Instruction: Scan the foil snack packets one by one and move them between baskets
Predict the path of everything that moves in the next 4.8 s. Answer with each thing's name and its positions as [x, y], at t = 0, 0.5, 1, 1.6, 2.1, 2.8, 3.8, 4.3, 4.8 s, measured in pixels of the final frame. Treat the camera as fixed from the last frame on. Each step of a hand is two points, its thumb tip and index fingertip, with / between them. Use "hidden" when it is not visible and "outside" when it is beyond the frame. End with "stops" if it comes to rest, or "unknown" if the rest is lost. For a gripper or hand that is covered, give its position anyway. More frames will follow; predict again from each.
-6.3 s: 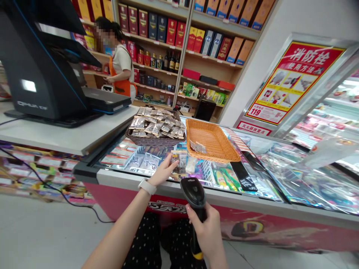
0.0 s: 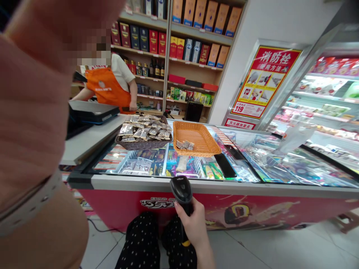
black and yellow barcode scanner: [183, 197] [184, 186] [181, 186] [183, 187] [174, 181] [173, 180] [194, 190] [194, 191] [189, 191]
foil snack packet: hidden hidden [143, 130] [158, 140] [163, 153] [162, 153] [189, 141] [195, 148] [195, 148]
right hand: [176, 201]/[175, 201] [177, 191]/[176, 193] [175, 190]/[175, 192] [176, 189]/[176, 194] [168, 185]/[168, 188] [166, 182]/[167, 186] [187, 190]/[186, 192] [187, 192]/[186, 193] [182, 193]/[181, 197]

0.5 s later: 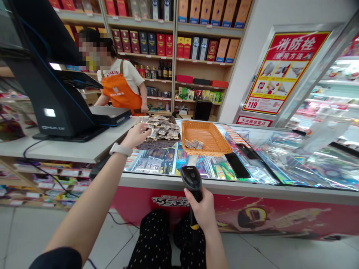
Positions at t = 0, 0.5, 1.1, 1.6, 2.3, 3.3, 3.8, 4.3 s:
black and yellow barcode scanner: [193, 185] [190, 185] [192, 186] [183, 180] [182, 179] [203, 189] [204, 191] [199, 190]
foil snack packet: hidden [153, 130] [167, 139] [172, 152] [171, 152] [198, 140] [204, 147] [204, 147]
left hand: [154, 130]/[150, 126] [159, 133]/[148, 129] [166, 144]/[163, 143] [171, 155]/[169, 152] [171, 155]/[169, 151] [197, 141]/[194, 135] [159, 139]/[157, 139] [124, 139]/[118, 140]
right hand: [186, 189]/[185, 191] [185, 188]/[185, 191] [185, 188]/[186, 192] [177, 183]/[177, 186] [176, 181]/[176, 184] [197, 189]/[196, 191] [197, 191]/[196, 192] [191, 191]/[191, 196]

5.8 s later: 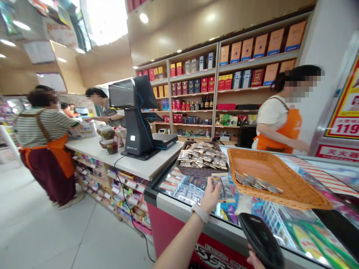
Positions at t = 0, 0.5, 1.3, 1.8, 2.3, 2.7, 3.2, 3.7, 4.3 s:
black and yellow barcode scanner: [264, 253] [259, 249] [253, 246] [261, 250] [285, 263] [289, 262] [279, 258] [285, 260] [285, 264]
foil snack packet: [223, 188] [226, 186] [231, 189] [229, 182] [265, 174] hidden hidden hidden hidden
left hand: [223, 182]/[219, 181] [227, 185]/[223, 182] [228, 186]/[227, 184] [230, 180]/[226, 176] [267, 172]/[266, 172] [263, 175]/[262, 171] [220, 176]/[219, 174] [219, 177]/[217, 175] [214, 171]/[214, 171]

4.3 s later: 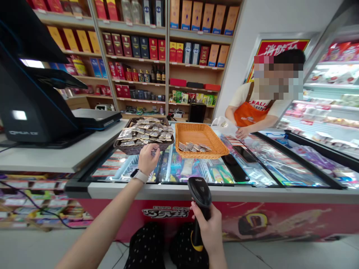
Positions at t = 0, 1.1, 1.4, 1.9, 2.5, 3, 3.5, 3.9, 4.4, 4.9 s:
black and yellow barcode scanner: [201, 199] [198, 198] [198, 198] [194, 199] [189, 199] [194, 201] [203, 204] [197, 205] stops
foil snack packet: hidden hidden [174, 149] [176, 157] [179, 161] [176, 156] hidden hidden hidden hidden
foil snack packet: hidden hidden hidden hidden hidden hidden hidden hidden [125, 132] [114, 126]
right hand: [192, 202]/[191, 201] [191, 201]/[188, 205] [190, 202]/[189, 206] [186, 203]/[185, 206] [181, 204]/[181, 206] [185, 205]/[186, 210] [195, 207]/[193, 212] [190, 209]/[189, 211] [186, 209]/[187, 214] [187, 207]/[187, 212]

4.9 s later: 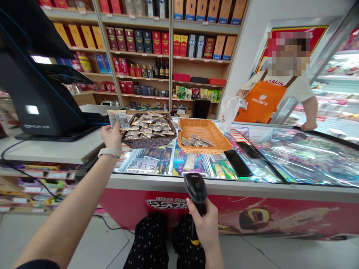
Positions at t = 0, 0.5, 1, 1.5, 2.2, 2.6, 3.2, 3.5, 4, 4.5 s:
black and yellow barcode scanner: [196, 194] [186, 177] [177, 176] [199, 170] [215, 175] [190, 176] [178, 176] [171, 172] [164, 174] [165, 175]
foil snack packet: [118, 120] [166, 150] [163, 151] [168, 146] hidden hidden hidden hidden hidden hidden
foil snack packet: hidden hidden hidden hidden hidden hidden [138, 128] [141, 140] [153, 150] [154, 151]
left hand: [119, 124]/[116, 126] [168, 152]/[165, 148] [164, 152]/[162, 149] [173, 150]/[165, 138] [181, 141]/[179, 133] [138, 129]/[133, 130] [141, 127]/[139, 129] [137, 138]/[136, 140] [153, 158]/[150, 148] [153, 159]/[150, 149]
right hand: [188, 198]/[188, 202] [177, 181]/[178, 185] [170, 180]/[172, 186] [191, 170]/[192, 174] [207, 177]/[206, 181] [183, 179]/[182, 183] [170, 181]/[171, 185] [162, 177]/[163, 182] [155, 178]/[158, 182] [156, 178]/[158, 183]

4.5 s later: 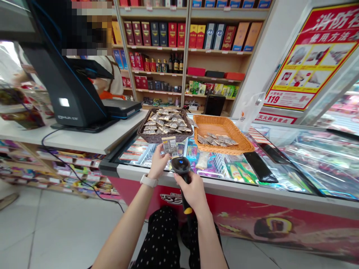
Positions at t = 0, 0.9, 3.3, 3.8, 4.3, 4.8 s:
black and yellow barcode scanner: [183, 172] [217, 164] [213, 163] [211, 163] stops
foil snack packet: [170, 146] [192, 135] hidden hidden hidden hidden
foil snack packet: hidden hidden [156, 124] [193, 140] stops
left hand: [169, 154]/[166, 144] [192, 142]/[186, 132] [154, 123]/[148, 123] [193, 142]/[187, 138] [192, 144]/[182, 140] [192, 144]/[182, 140]
right hand: [174, 174]/[176, 179] [215, 164]/[209, 167] [210, 164]/[206, 169] [209, 166]/[205, 169] [208, 168]/[207, 173] [208, 169]/[206, 173]

